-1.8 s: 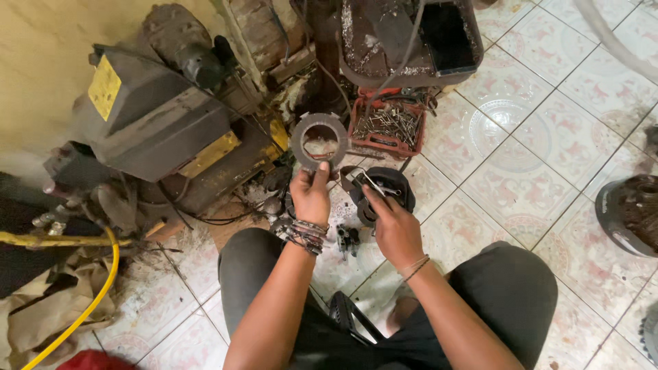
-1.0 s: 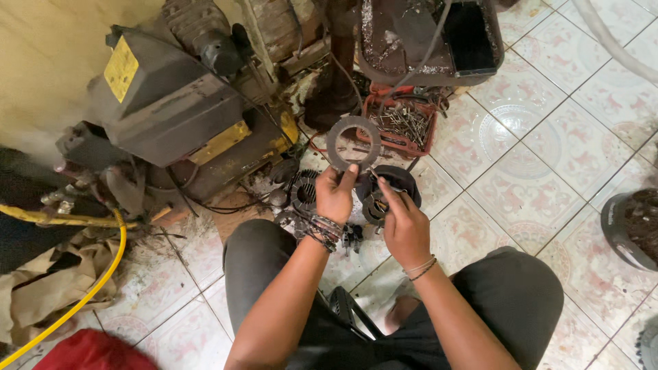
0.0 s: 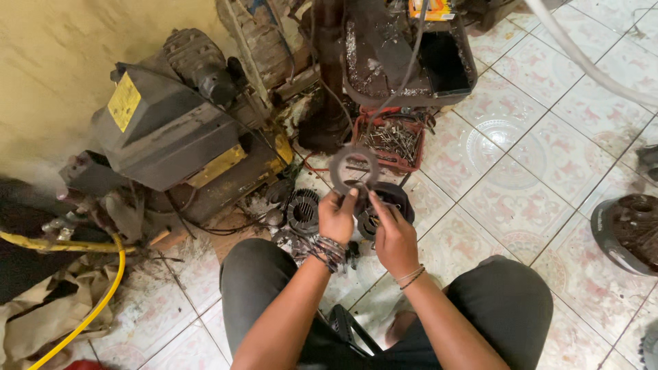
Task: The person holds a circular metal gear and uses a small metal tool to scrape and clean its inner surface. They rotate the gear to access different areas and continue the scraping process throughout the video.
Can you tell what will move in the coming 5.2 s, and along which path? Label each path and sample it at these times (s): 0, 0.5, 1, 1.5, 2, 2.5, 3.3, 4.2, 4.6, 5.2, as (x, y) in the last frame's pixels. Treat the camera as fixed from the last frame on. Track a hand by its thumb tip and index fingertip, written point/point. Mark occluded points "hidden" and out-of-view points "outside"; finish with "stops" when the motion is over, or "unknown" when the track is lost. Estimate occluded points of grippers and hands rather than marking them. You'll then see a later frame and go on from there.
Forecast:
gray toothed metal ring plate: (355, 171) (338, 162) (347, 166) (337, 164) (340, 165) (354, 173) (343, 166) (351, 173) (349, 171) (360, 175)
thin orange and gray hacksaw blade: (370, 192) (369, 192) (370, 195) (367, 196) (373, 196) (372, 194) (380, 191) (374, 195) (373, 192) (413, 221)
left hand: (352, 191)/(357, 193) (337, 183)/(341, 186) (344, 186)/(348, 187) (335, 184)/(341, 185) (340, 185)/(344, 185) (341, 191)/(346, 189) (332, 188)/(336, 191) (340, 195)/(342, 196) (337, 190)/(341, 194) (345, 194)/(348, 199)
right hand: (385, 219)/(370, 194) (389, 218)/(374, 193) (388, 217)/(372, 194) (386, 218)/(366, 196) (392, 217)/(374, 195) (389, 216)/(371, 193) (400, 214)/(383, 193) (396, 216)/(375, 196) (397, 214)/(373, 195) (411, 187)/(401, 185)

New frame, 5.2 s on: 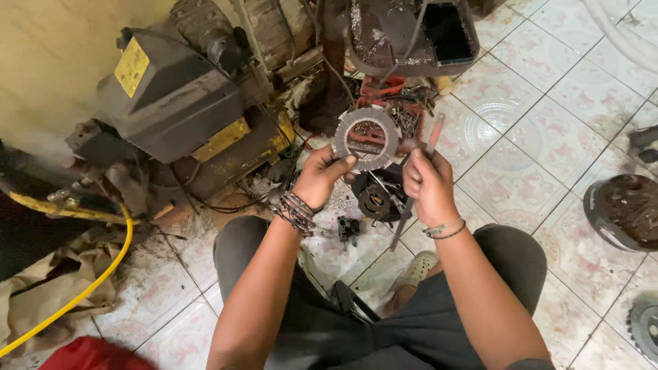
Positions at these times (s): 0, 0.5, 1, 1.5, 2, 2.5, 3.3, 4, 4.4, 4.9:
gray toothed metal ring plate: (367, 139) (381, 141) (378, 137) (367, 140) (367, 152) (368, 131) (348, 126) (345, 126) (360, 132) (346, 129)
thin orange and gray hacksaw blade: (417, 183) (425, 165) (405, 179) (401, 179) (404, 176) (393, 178) (375, 158) stops
left hand: (352, 158)/(355, 163) (365, 154)/(363, 147) (350, 157)/(351, 154) (343, 153)/(344, 153) (340, 155)/(343, 156) (361, 150)/(359, 156) (348, 143)/(348, 148) (341, 146)/(342, 147) (354, 155)/(352, 155) (340, 150)/(341, 149)
right hand: (417, 150)/(406, 148) (409, 140)/(409, 143) (401, 145)/(403, 149) (388, 151)/(389, 155) (390, 145)/(391, 154) (385, 145)/(386, 148) (377, 154)/(371, 169) (373, 156)/(372, 174) (376, 151)/(369, 166) (379, 154)/(372, 170)

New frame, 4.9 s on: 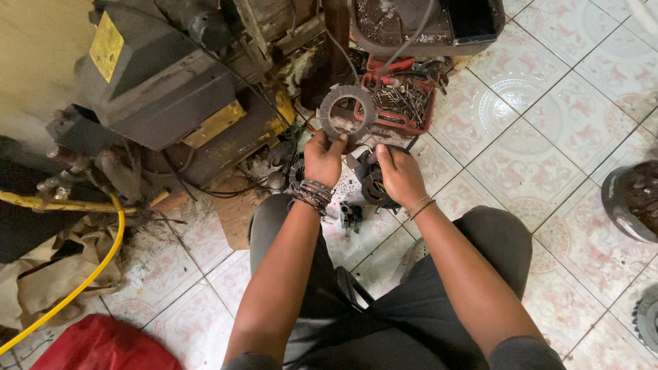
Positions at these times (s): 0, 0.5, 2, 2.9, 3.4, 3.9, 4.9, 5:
gray toothed metal ring plate: (347, 113) (356, 117) (352, 119) (365, 135) (377, 128) (355, 117) (359, 118) (367, 122)
thin orange and gray hacksaw blade: (377, 146) (376, 145) (375, 150) (400, 175) (398, 176) (394, 181) (377, 148) (378, 146)
left hand: (340, 137)/(341, 136) (347, 141)/(347, 141) (344, 141)/(345, 139) (352, 151)/(352, 150) (374, 150)/(372, 148) (356, 138)/(354, 140) (355, 140)/(353, 139) (362, 145)/(358, 142)
right hand: (382, 144)/(375, 159) (380, 146)/(374, 164) (380, 150)/(375, 163) (379, 147)/(382, 168) (386, 142)/(392, 160) (393, 148)/(380, 150) (381, 147)/(371, 170) (383, 146)/(370, 169)

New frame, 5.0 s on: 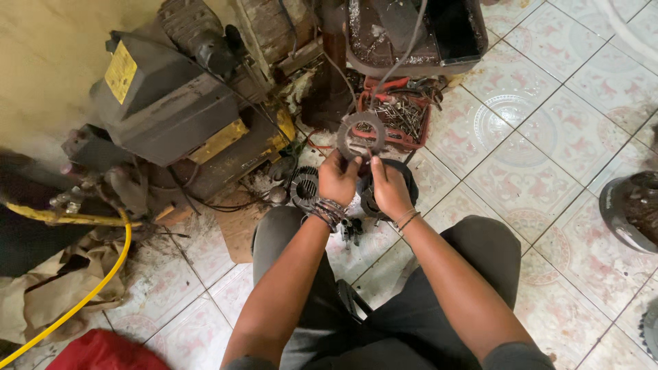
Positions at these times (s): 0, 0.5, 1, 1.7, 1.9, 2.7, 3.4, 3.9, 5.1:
gray toothed metal ring plate: (362, 137) (332, 125) (344, 129) (349, 130) (341, 130) (342, 130) (352, 153) (371, 151) (377, 177)
thin orange and gray hacksaw blade: (373, 159) (374, 160) (371, 163) (370, 160) (393, 190) (373, 165) (401, 186) (409, 183) (421, 195)
left hand: (358, 159)/(354, 155) (333, 146)/(330, 140) (341, 149)/(338, 145) (344, 150)/(343, 148) (340, 149)/(339, 146) (339, 149)/(337, 144) (341, 170)/(339, 170) (298, 165)/(291, 159) (282, 126)/(270, 126)
right hand: (378, 159)/(367, 181) (378, 159)/(362, 177) (374, 162)/(370, 171) (375, 159)/(366, 173) (387, 155)/(369, 175) (372, 163)/(368, 180) (381, 162)/(381, 159) (393, 152)/(388, 155) (400, 176)/(400, 189)

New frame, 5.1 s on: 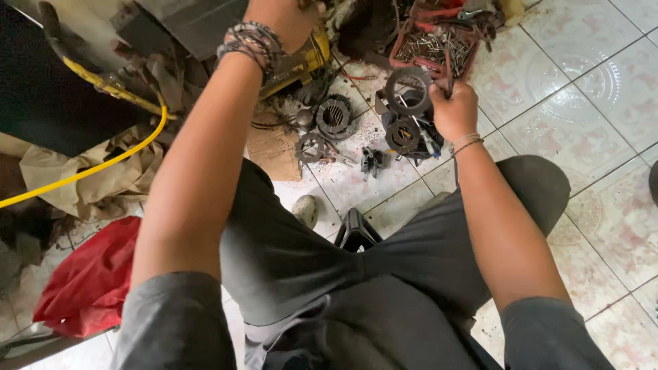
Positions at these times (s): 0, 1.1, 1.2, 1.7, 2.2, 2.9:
gray toothed metal ring plate: (409, 90) (373, 153) (371, 157) (374, 162) (364, 161) (364, 161)
round metal piston: (304, 118) (304, 118) (304, 118) (319, 116) (324, 100) (353, 46)
left hand: (320, 5)/(308, 7) (319, 144)/(289, 133) (316, 141)/(297, 129) (326, 129)/(310, 119) (336, 107)/(318, 110) (352, 72)/(347, 33)
right hand: (434, 86)/(431, 99) (381, 134)/(387, 142) (381, 139)/(384, 154) (390, 141)/(392, 150) (380, 109)/(389, 117) (368, 72)/(374, 72)

